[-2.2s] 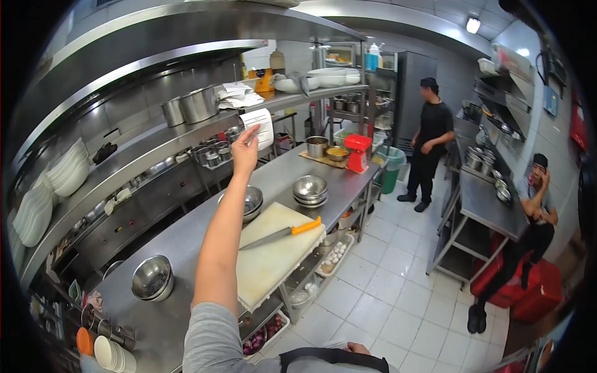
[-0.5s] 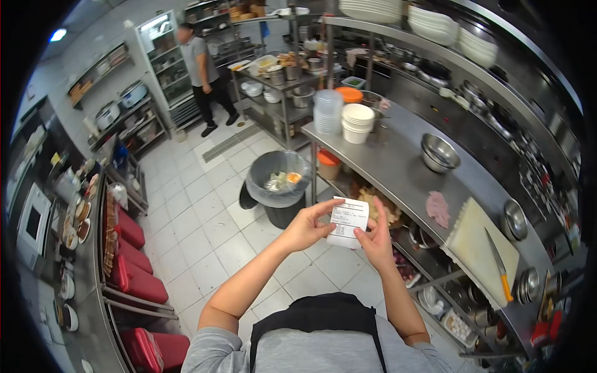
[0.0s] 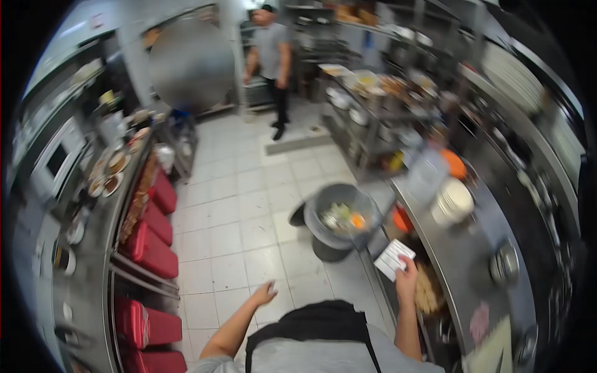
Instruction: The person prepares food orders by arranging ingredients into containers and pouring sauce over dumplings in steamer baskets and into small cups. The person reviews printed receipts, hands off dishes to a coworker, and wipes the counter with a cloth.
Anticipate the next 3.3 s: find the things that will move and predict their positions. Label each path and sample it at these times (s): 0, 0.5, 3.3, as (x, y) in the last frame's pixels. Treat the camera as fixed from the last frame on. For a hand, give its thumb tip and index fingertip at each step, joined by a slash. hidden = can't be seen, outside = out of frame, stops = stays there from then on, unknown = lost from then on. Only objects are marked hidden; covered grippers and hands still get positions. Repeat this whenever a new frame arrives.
white printed receipt: (394, 259) (278, 160) hidden
left hand: (278, 294)/(273, 283) (219, 258)/(227, 263) (251, 143)/(249, 145)
right hand: (396, 271)/(398, 258) (289, 165)/(285, 158) (310, 71)/(309, 71)

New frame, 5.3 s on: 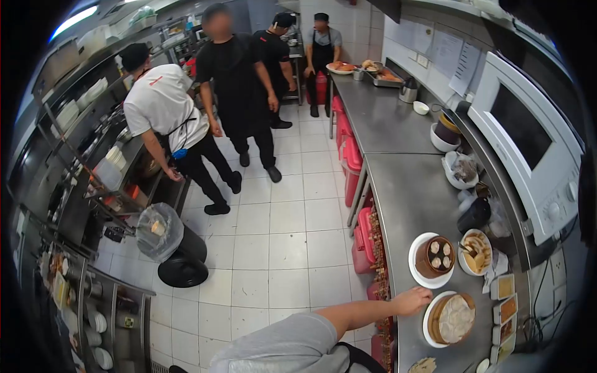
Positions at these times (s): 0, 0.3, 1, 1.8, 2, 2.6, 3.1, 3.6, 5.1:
clear sauce squeeze bottle: hidden hidden (463, 367) outside (465, 366) (475, 362) (479, 367) (482, 349) (476, 286)

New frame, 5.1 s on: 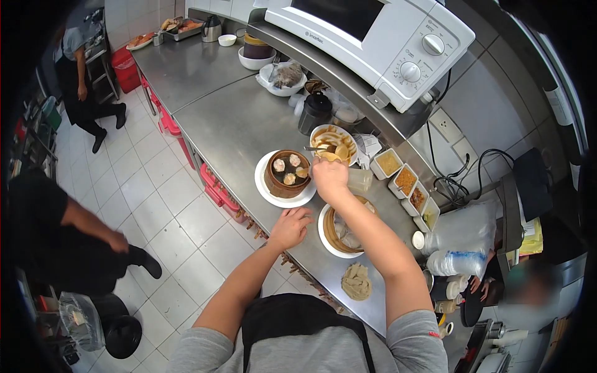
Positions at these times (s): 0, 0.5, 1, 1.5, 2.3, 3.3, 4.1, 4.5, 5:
large bamboo dumpling steamer on plate: (343, 229) (343, 229) (343, 229) (343, 229) (343, 229) (348, 217) (366, 242) (452, 353) (441, 368)
small dark dumpling steamer on plate: (287, 174) (287, 174) (287, 174) (287, 174) (287, 174) (289, 177) (275, 189) (338, 276) (398, 358)
clear sauce squeeze bottle: (353, 178) (351, 164) (351, 166) (458, 296) (456, 316) (444, 320) stops
left hand: (304, 229)/(312, 223) (303, 228)/(313, 222) (304, 228)/(314, 223) (306, 230)/(315, 225) (270, 214)/(267, 203) (261, 186)/(257, 178) (239, 201)/(234, 188) (294, 285)/(290, 263) (367, 361)/(366, 349)
right hand: (320, 169)/(320, 165) (318, 157)/(318, 150) (346, 177)/(362, 153) (465, 302)/(481, 293) (454, 320)/(466, 320) (358, 240)/(358, 239) (372, 261)/(374, 253) (444, 359)/(444, 351) outside

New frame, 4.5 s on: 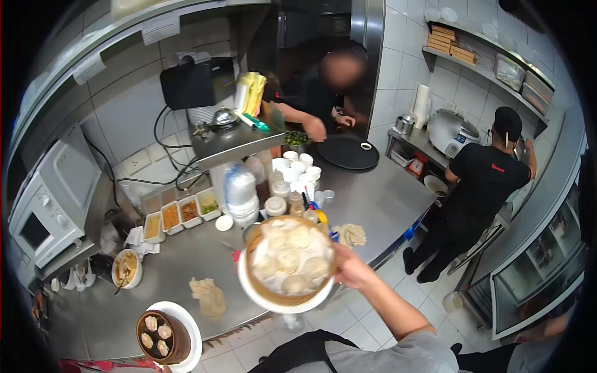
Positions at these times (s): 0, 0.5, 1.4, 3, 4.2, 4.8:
large bamboo dumpling steamer on plate: (289, 261) (396, 218) (324, 160) stops
small dark dumpling steamer on plate: (164, 337) (273, 320) (372, 263) hidden (340, 223) (340, 223)
white printed receipt: hidden hidden hidden hidden (128, 268) (56, 152)
white printed receipt: hidden hidden hidden hidden (128, 227) (76, 267)
left hand: (164, 365)/(156, 357) (257, 351)/(249, 343) (346, 278)/(341, 270) unknown
right hand: (326, 254)/(319, 247) (406, 230)/(407, 227) (389, 247)/(377, 248) unknown

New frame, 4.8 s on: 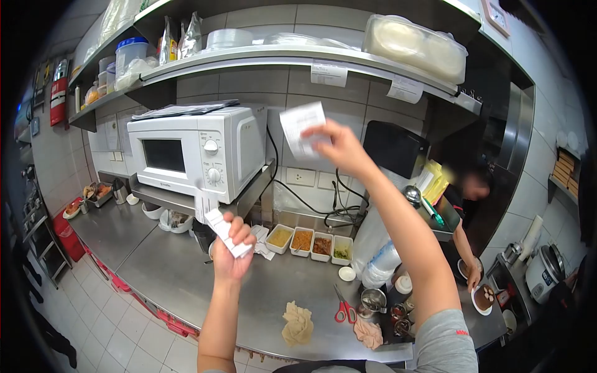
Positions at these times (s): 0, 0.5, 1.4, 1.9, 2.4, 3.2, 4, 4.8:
white printed receipt: (304, 130) (277, 83) (278, 70) hidden hidden hidden hidden hidden
white printed receipt: (227, 232) (214, 268) (280, 317) outside hidden hidden hidden hidden
left hand: (228, 224)/(227, 218) (214, 265)/(213, 258) (310, 341)/(278, 313) outside unknown
right hand: (318, 149)/(303, 135) (286, 92)/(280, 79) (289, 313)/(275, 299) outside unknown

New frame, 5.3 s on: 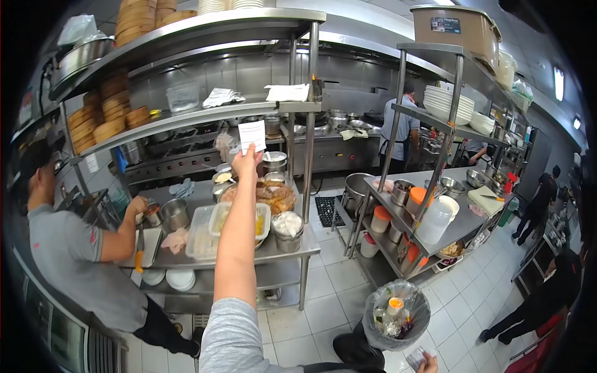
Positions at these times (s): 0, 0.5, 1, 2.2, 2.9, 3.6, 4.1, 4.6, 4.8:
white printed receipt: (419, 359) (406, 345) (449, 364) (524, 254) (522, 192) hidden hidden (512, 151) (512, 151)
left hand: (252, 143)/(251, 144) (245, 135)/(249, 131) (446, 342)/(448, 355) (524, 249)/(525, 250) (520, 191)/(520, 189) unknown
right hand: (424, 363)/(424, 354) (409, 353)/(410, 347) (453, 369)/(453, 362) outside (524, 295)/(524, 294) unknown

